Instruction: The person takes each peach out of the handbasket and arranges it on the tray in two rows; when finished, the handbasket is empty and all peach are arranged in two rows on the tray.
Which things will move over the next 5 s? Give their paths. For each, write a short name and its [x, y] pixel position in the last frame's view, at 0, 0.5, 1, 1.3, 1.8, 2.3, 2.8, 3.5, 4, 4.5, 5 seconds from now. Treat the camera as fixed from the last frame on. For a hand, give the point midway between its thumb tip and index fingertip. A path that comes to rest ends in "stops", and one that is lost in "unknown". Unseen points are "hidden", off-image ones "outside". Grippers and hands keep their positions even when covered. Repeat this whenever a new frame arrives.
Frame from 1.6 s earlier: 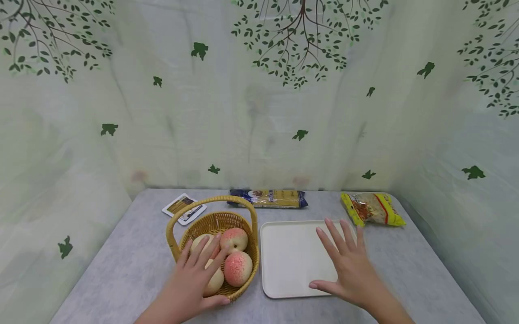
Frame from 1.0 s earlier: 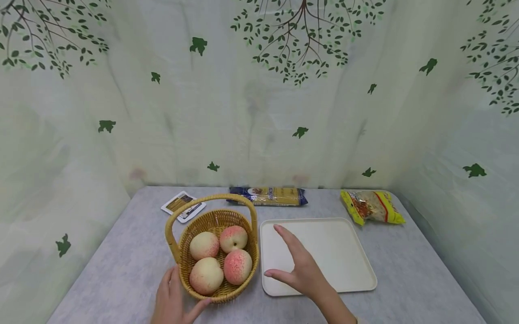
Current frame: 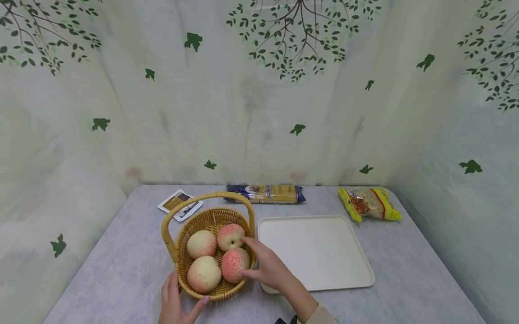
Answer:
pink and cream peach: [235, 265] [235, 265] [235, 265] [234, 266] [234, 264] [234, 261] [246, 252] [288, 228] stops
right hand: [231, 254] [229, 256] [227, 258] [224, 262] [224, 260] [224, 258] [238, 250] [279, 225] [280, 224] [279, 219] [224, 247]

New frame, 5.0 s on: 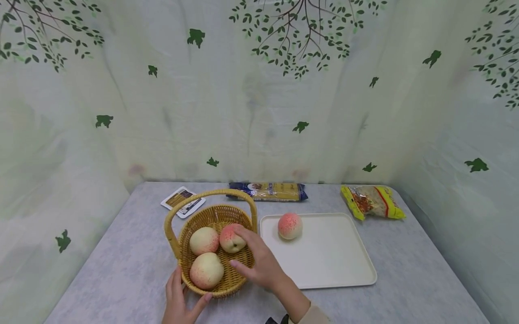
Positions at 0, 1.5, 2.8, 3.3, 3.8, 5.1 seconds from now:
pink and cream peach: [206, 271] [206, 271] [210, 270] [212, 266] [215, 256] [328, 219]
right hand: [226, 244] [197, 265] [200, 267] [205, 262] [208, 253] [321, 215]

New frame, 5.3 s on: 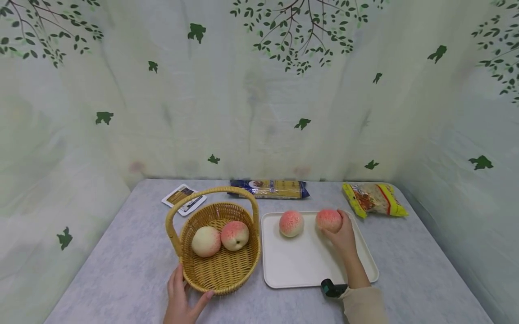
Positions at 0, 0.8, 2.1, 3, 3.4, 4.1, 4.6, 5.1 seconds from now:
pink and cream peach: [234, 236] [234, 236] [234, 236] [233, 234] [231, 238] [230, 242] stops
right hand: [322, 218] [325, 215] [225, 230] [221, 228] [220, 232] [218, 241] stops

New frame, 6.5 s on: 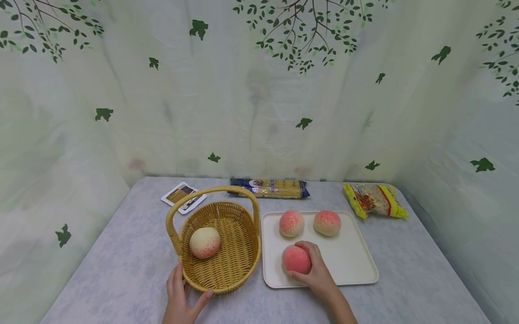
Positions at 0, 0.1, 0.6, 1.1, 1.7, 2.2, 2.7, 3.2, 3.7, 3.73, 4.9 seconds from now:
right hand: [283, 257] [282, 258] [283, 256] [261, 234] [216, 232] [207, 233] [203, 237] [200, 241] [196, 245] [196, 245] [196, 240]

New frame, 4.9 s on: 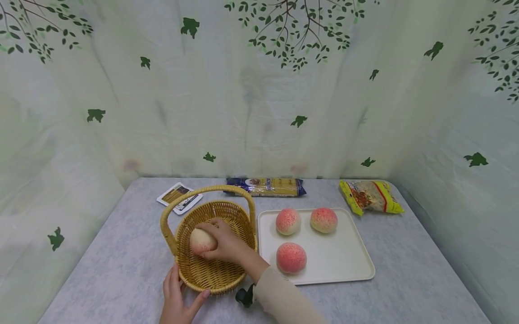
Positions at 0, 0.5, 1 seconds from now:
pink and cream peach: [204, 240] [218, 248] [293, 236]
right hand: [191, 241] [209, 243] [285, 234]

